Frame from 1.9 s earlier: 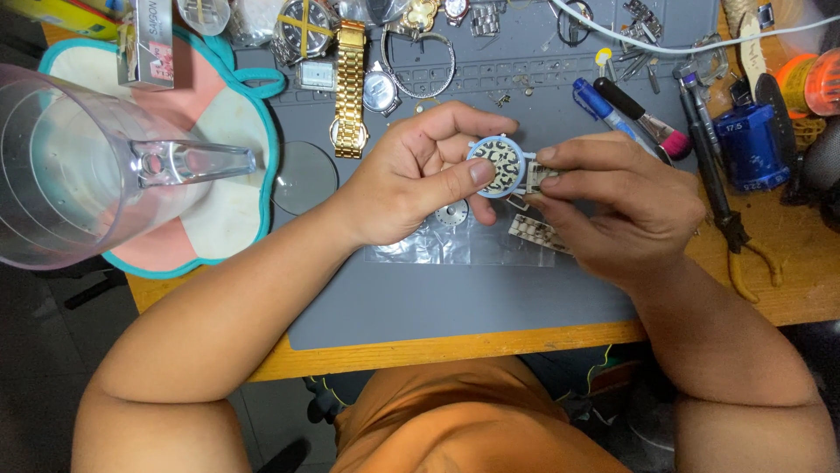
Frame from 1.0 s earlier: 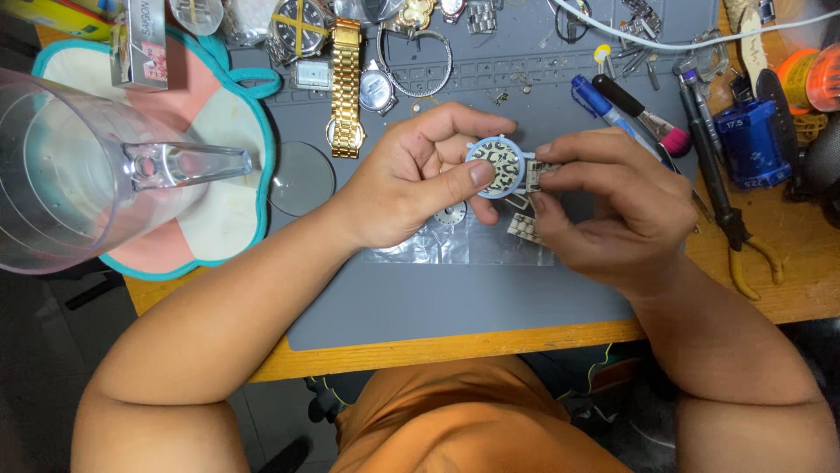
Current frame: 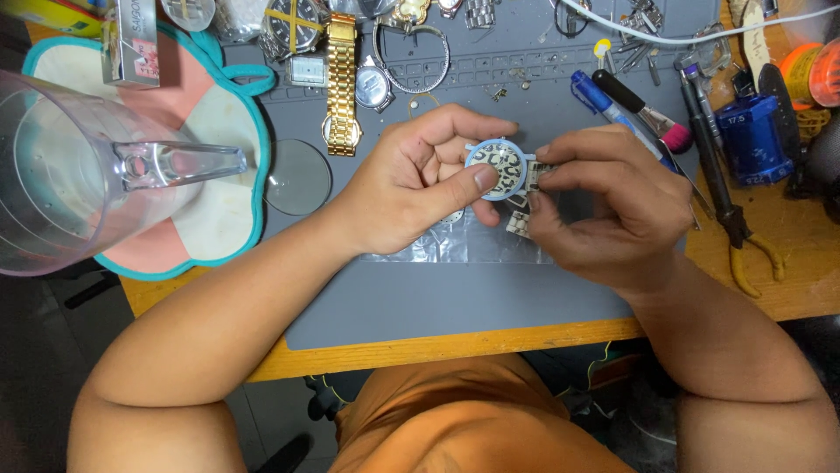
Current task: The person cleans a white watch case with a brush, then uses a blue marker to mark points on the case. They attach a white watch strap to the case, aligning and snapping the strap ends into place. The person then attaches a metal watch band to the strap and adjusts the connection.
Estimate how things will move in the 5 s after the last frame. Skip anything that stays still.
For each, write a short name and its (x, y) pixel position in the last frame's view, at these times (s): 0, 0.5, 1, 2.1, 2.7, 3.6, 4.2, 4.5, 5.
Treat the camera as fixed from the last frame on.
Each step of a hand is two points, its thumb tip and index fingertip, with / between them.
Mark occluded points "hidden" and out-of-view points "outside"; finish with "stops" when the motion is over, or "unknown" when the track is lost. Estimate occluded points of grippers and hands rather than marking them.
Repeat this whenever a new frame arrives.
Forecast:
long white patterned watch strap: (541, 175) (539, 174) (534, 173) (536, 174) (543, 182) (542, 182) (542, 180) (540, 179) (566, 178)
left hand: (491, 176)/(513, 136) (491, 179)/(512, 138) (486, 179)/(507, 137) (487, 180)/(507, 135) (485, 185)/(510, 143) (488, 184)/(513, 142) (485, 180)/(509, 137) (486, 178)/(510, 135) (482, 183)/(491, 149)
right hand: (530, 183)/(547, 177) (530, 184)/(546, 178) (532, 186)/(543, 176) (533, 184)/(543, 180) (540, 198)/(549, 189) (540, 194)/(545, 190) (538, 193)/(546, 188) (538, 192)/(545, 189) (535, 205)/(578, 139)

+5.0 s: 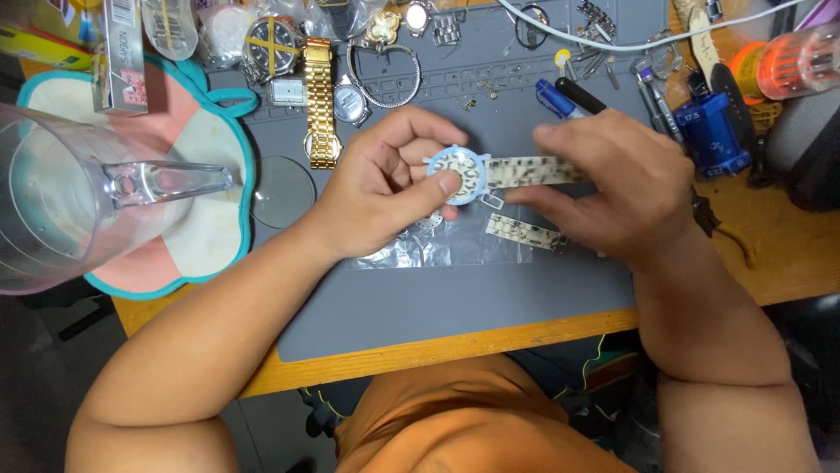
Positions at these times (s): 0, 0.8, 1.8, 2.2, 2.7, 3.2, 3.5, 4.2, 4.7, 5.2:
long white patterned watch strap: (533, 171) (471, 131) (447, 121) (423, 140) (425, 146) (420, 148) (431, 153) stops
short white patterned watch strap with buckle: (525, 233) (502, 231) (526, 218) (521, 205) (519, 206) (516, 201) (513, 200) stops
left hand: (456, 180)/(462, 148) (443, 176)/(433, 125) (452, 184)/(432, 160) (455, 187)/(455, 118) (456, 195)/(452, 154) (447, 182)/(441, 153) (450, 184)/(448, 158) stops
right hand: (507, 199)/(541, 135) (510, 234)/(524, 215) (511, 239)/(522, 199) (493, 239)/(508, 184) (494, 225)/(510, 185) (493, 215)/(513, 181) (495, 213)/(510, 182) (497, 215)/(512, 180) (492, 214)/(510, 178) (493, 205)/(510, 174)

